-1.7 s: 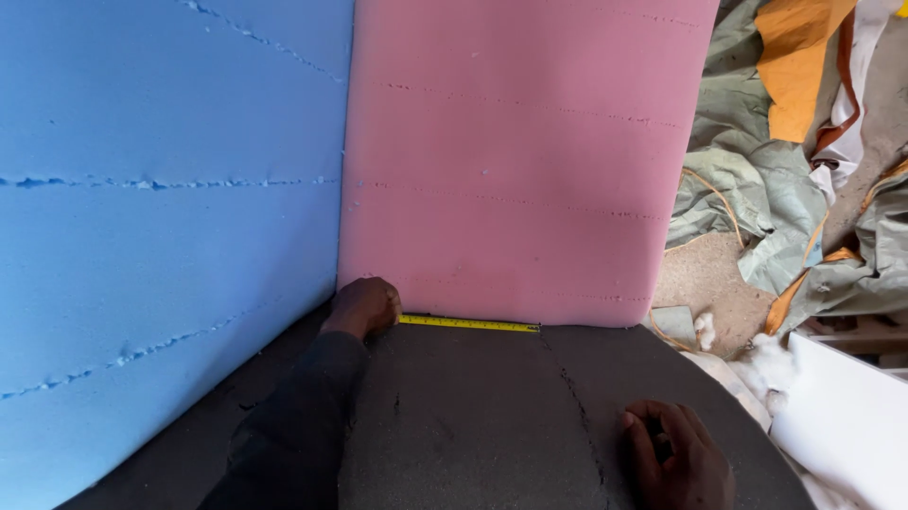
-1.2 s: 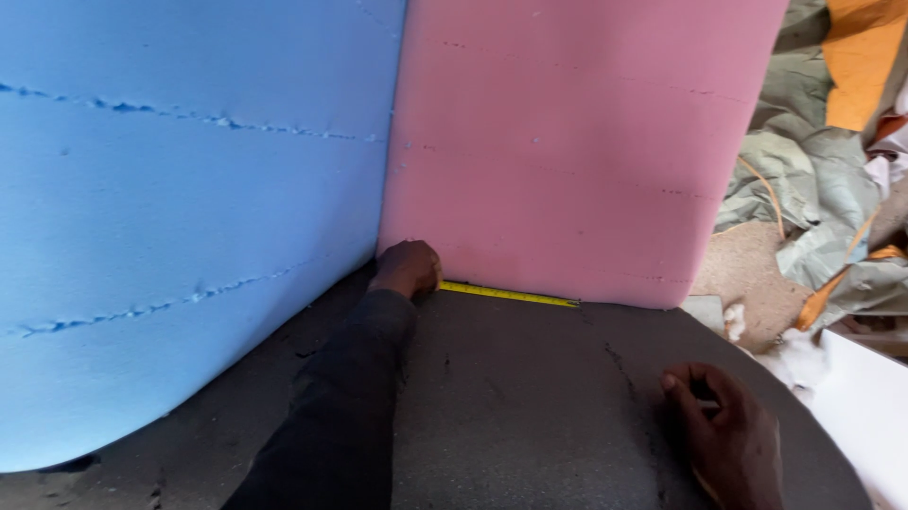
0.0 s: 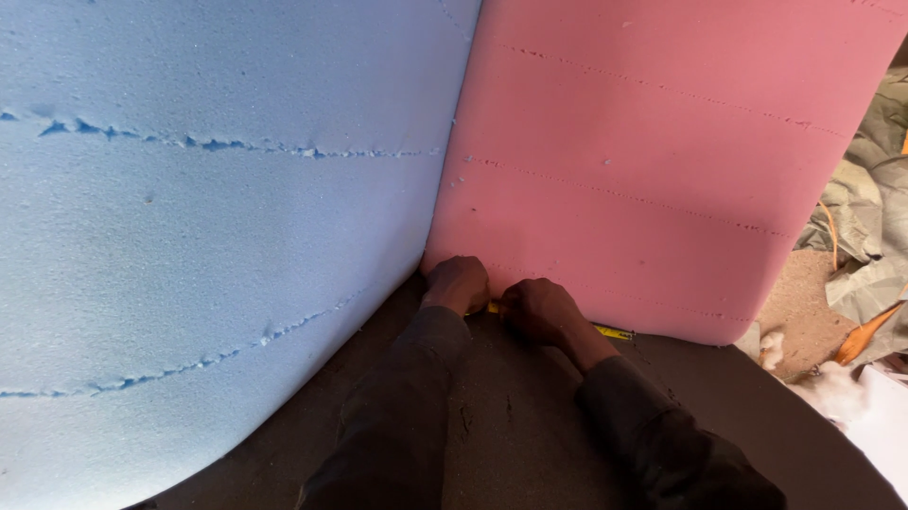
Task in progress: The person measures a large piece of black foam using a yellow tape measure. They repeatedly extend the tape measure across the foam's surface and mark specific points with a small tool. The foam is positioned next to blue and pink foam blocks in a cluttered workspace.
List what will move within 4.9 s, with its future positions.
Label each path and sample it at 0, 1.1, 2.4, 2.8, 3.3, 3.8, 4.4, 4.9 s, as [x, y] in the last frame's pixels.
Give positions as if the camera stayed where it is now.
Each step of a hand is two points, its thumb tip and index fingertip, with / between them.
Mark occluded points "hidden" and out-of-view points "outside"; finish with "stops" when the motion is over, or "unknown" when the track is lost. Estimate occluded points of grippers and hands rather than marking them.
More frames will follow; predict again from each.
yellow tape measure: [494, 307] [497, 305] [495, 303] [511, 282] [548, 272] [553, 315] [544, 355] [548, 360]
left hand: [479, 281]/[477, 287] [479, 286]/[472, 284] [477, 278]/[474, 284] [474, 269]/[481, 274] [480, 271]/[484, 276] [471, 304]/[484, 306] [469, 341]/[478, 344] [464, 337]/[471, 340]
right hand: [507, 309]/[505, 310] [510, 304]/[509, 303] [510, 323]/[506, 322] [506, 300]/[513, 298] [509, 290]/[505, 289] [556, 413]/[554, 418] [553, 410]/[554, 411] [550, 402]/[550, 398]

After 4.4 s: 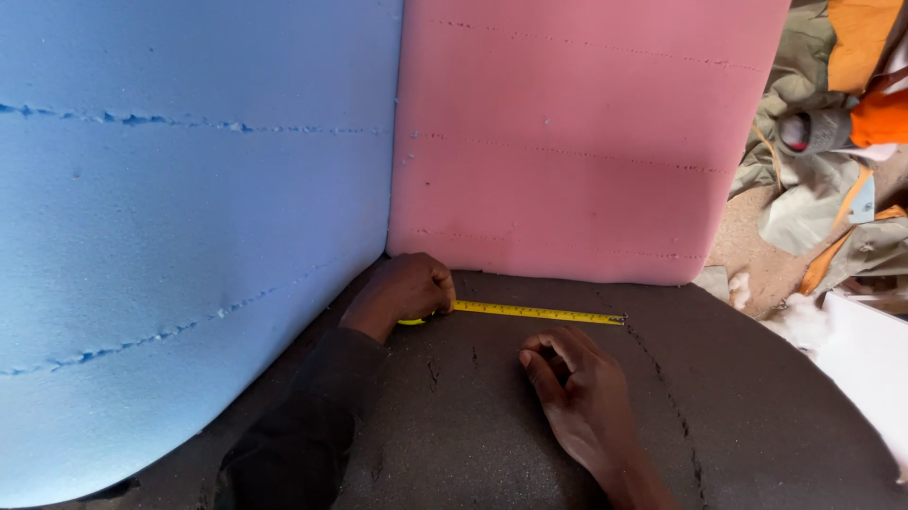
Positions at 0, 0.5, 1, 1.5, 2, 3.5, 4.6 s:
yellow tape measure: [516, 310] [520, 315] [489, 313] [487, 310] [484, 310] [505, 252] [501, 226]
left hand: [444, 308]/[453, 309] [440, 305]/[448, 308] [456, 301]/[456, 307] [459, 299]/[459, 305] [461, 297]/[458, 305] [439, 264]/[444, 271] [439, 255]/[443, 260]
right hand: [525, 355]/[527, 355] [525, 350]/[525, 347] [502, 318]/[507, 318] [501, 310]/[501, 312] [497, 307]/[499, 310] [477, 302]/[486, 316] [468, 257]/[477, 258]

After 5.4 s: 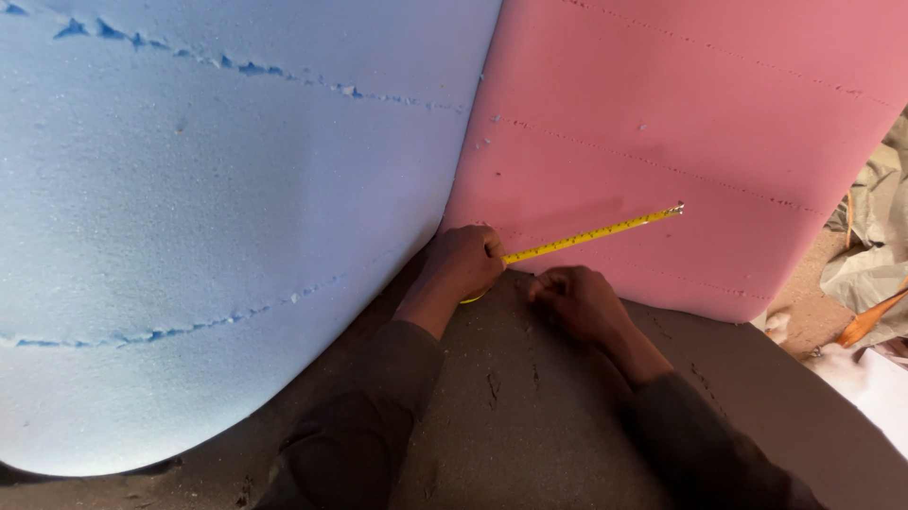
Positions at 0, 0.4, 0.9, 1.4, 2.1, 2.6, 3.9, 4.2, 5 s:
yellow tape measure: [570, 242] [573, 241] [577, 246] [577, 250] [639, 395] [635, 465] [617, 454] [587, 448] [531, 428]
left hand: [497, 254]/[501, 262] [499, 255]/[502, 261] [502, 255]/[506, 262] [497, 264]/[504, 267] [533, 369]/[533, 382] [523, 432]/[528, 447] [506, 411]/[514, 423] [496, 418]/[509, 430] [495, 413]/[511, 431]
right hand: [531, 282]/[534, 291] [523, 291]/[530, 302] [530, 307]/[538, 328] [542, 327]/[540, 339] outside/[623, 507] outside [578, 492]/[575, 492] [582, 477]/[585, 479] [543, 451]/[537, 450]

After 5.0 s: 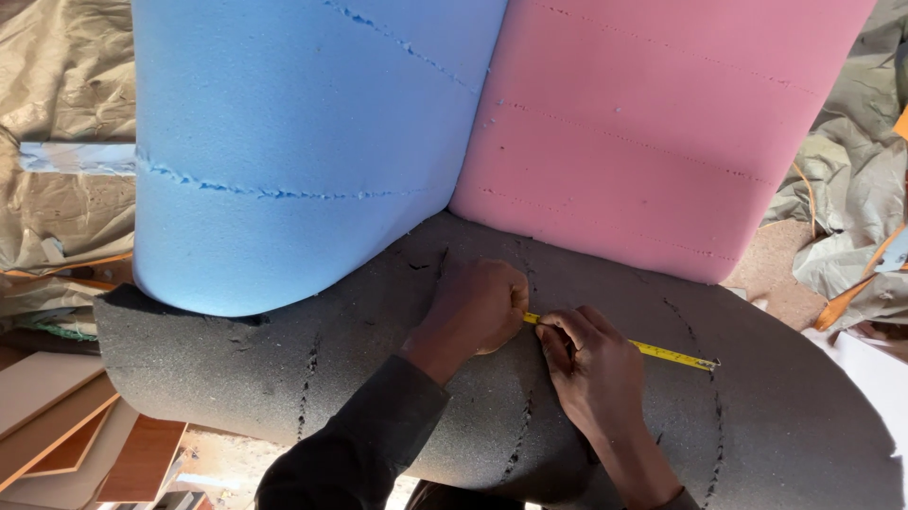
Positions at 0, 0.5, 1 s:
yellow tape measure: [533, 319] [599, 296] [596, 284]
left hand: [506, 309]/[518, 321] [508, 292]/[513, 302] [509, 290]/[513, 296]

